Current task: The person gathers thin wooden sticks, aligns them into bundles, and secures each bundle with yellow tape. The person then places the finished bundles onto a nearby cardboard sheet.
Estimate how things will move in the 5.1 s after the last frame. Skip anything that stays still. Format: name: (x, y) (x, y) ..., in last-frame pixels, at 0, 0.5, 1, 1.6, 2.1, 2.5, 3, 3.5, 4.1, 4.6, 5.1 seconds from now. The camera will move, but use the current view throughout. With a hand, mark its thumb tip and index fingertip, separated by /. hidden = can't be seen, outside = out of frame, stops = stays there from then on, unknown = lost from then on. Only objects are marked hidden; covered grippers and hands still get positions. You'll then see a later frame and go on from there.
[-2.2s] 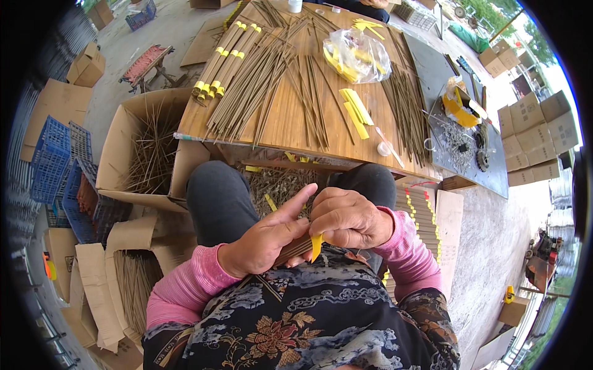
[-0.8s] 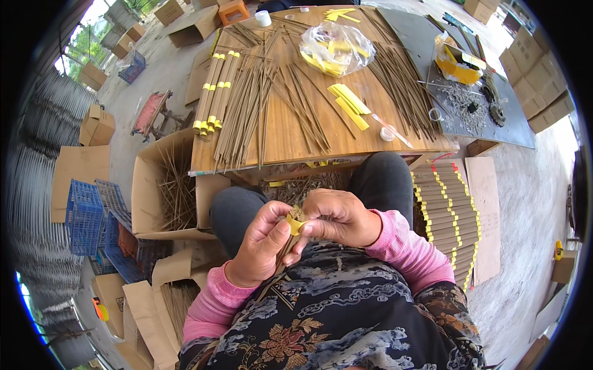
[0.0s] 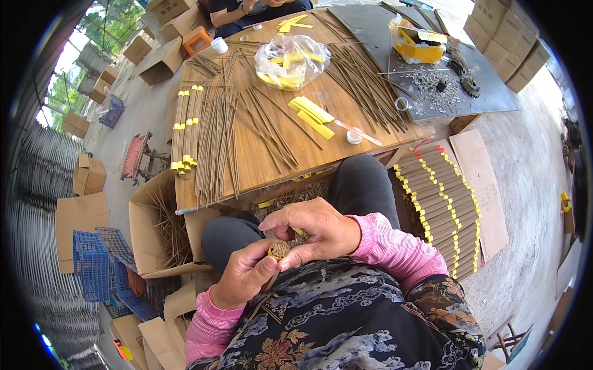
stick bundle with yellow bands: (273, 273) (257, 247) (270, 226) (272, 220) (264, 220) (250, 229) (238, 251) (233, 258) (238, 256) (230, 247) (246, 219)
yellow paper strip: (276, 258) (253, 213) (262, 186) (267, 181) (249, 174) (229, 179) (206, 199) (202, 207) (204, 205) (189, 199) (229, 180)
flat glue spatula: (358, 132) (358, 132) (359, 126) (368, 136) (372, 133) (311, 161) (244, 202) (237, 212) (232, 214) (289, 170) (353, 131)
left hand: (274, 260)/(289, 250) (237, 214)/(260, 205) (247, 189)/(263, 181) (254, 184)/(269, 175) (233, 176)/(253, 167) (209, 185)/(236, 166) (186, 204)/(213, 183) (185, 214)/(210, 191) (184, 212)/(212, 189) (167, 207)/(200, 188) (214, 187)/(232, 162)
right hand: (288, 269)/(267, 227) (359, 131)/(370, 125) (372, 137)/(371, 136) (375, 139)/(374, 139) (385, 136)/(385, 138) (344, 170)/(335, 163) (282, 214)/(271, 199) (268, 223)/(258, 209) (265, 225)/(251, 208) (315, 190)/(307, 174) (362, 141)/(363, 135)

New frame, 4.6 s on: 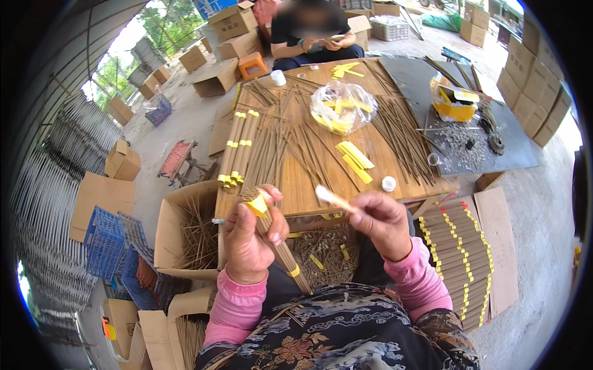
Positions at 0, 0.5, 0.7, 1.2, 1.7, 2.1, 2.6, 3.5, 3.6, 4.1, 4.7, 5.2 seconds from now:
stick bundle with yellow bands: (282, 251) (318, 221) (336, 214) (345, 263) (327, 288) (320, 275) (310, 297) (255, 233) (239, 240) (369, 226) (530, 267) (478, 307)
yellow paper strip: (257, 205) (308, 190) (333, 185) (344, 229) (325, 254) (319, 240) (311, 258) (223, 166) (189, 177) (374, 112) (556, 253) (505, 296)
flat glue spatula: (337, 201) (387, 179) (389, 180) (392, 184) stops
left hand: (236, 207)/(268, 199) (282, 201)/(294, 185) (301, 200)/(310, 188) (305, 231)/(324, 213) (292, 235)/(325, 224) (291, 227)/(322, 216) (288, 231)/(324, 211) (211, 165)/(235, 149) (199, 153)/(217, 139) (314, 209)/(328, 202) (357, 214)/(354, 208) (356, 259)/(361, 262)
right hand: (354, 221)/(350, 207) (393, 189)/(395, 184) (396, 190)/(399, 183) (318, 241)/(306, 207) (318, 244)/(301, 218) (312, 238)/(295, 214) (317, 240)/(295, 217) (302, 259)/(285, 224) (299, 263)/(285, 241) (329, 244)/(315, 243) (456, 259)/(456, 250) (450, 308)/(446, 312)

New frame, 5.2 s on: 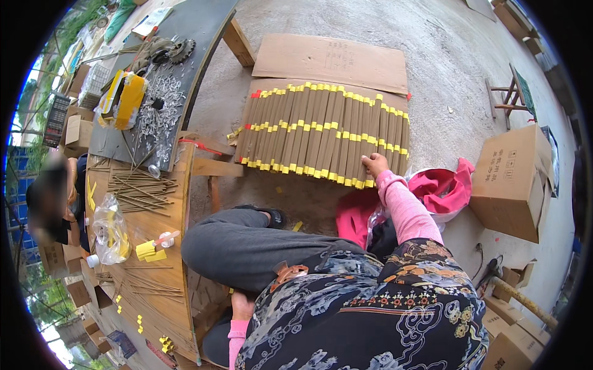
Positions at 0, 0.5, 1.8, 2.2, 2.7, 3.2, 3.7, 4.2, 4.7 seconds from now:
stick bundle with yellow bands: (372, 139) (404, 148) (404, 139) (404, 139) (404, 139) (404, 139) (404, 139) hidden hidden
yellow paper strip: (379, 97) (410, 111) (407, 105) (407, 105) (407, 105) (407, 105) (407, 105) hidden hidden
stick bundle with yellow bands: (334, 129) (334, 129) (334, 129) (329, 127) (396, 143) (405, 152) (406, 152) (384, 138) hidden
left hand: (241, 278)/(251, 268) (231, 281)/(242, 274) (228, 279)/(240, 271) (235, 285)/(246, 276) (225, 275)/(235, 268) (234, 281)/(236, 272) (241, 279)/(237, 269) (244, 269)/(253, 262) (224, 294)/(230, 294)
right hand: (362, 156)/(366, 161) (395, 167)/(400, 168) (329, 141)/(341, 141) (326, 142)/(332, 142) (389, 157)/(396, 159) (392, 161)/(400, 160) (396, 163)/(403, 163) (372, 139)/(372, 137) (255, 177)/(261, 179)

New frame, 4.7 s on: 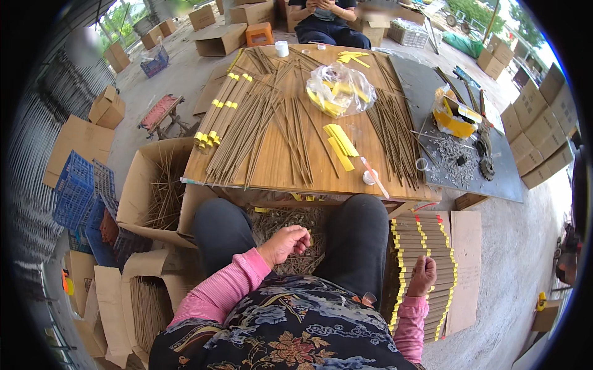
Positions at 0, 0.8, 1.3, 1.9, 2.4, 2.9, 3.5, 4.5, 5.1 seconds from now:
bunch of loose thin sticks: (243, 134) (243, 134) (243, 134) (243, 134) (243, 134) (262, 145) (263, 143) (242, 137) (243, 135)
left hand: (305, 230)/(307, 238) (175, 157)/(178, 155) (201, 137)/(205, 136) (202, 138)/(206, 139) (206, 139)/(210, 140) (211, 138)/(214, 138) (212, 138)/(216, 138) (235, 147)/(242, 152) (234, 142)/(240, 146)
right hand: (423, 257)/(420, 261) (326, 147)/(333, 140) (314, 130)/(323, 126) (333, 131)/(342, 131) (287, 131)/(293, 137) (280, 109)/(288, 111) (277, 106)/(282, 109) (275, 139)/(278, 145) (248, 137)/(252, 140)

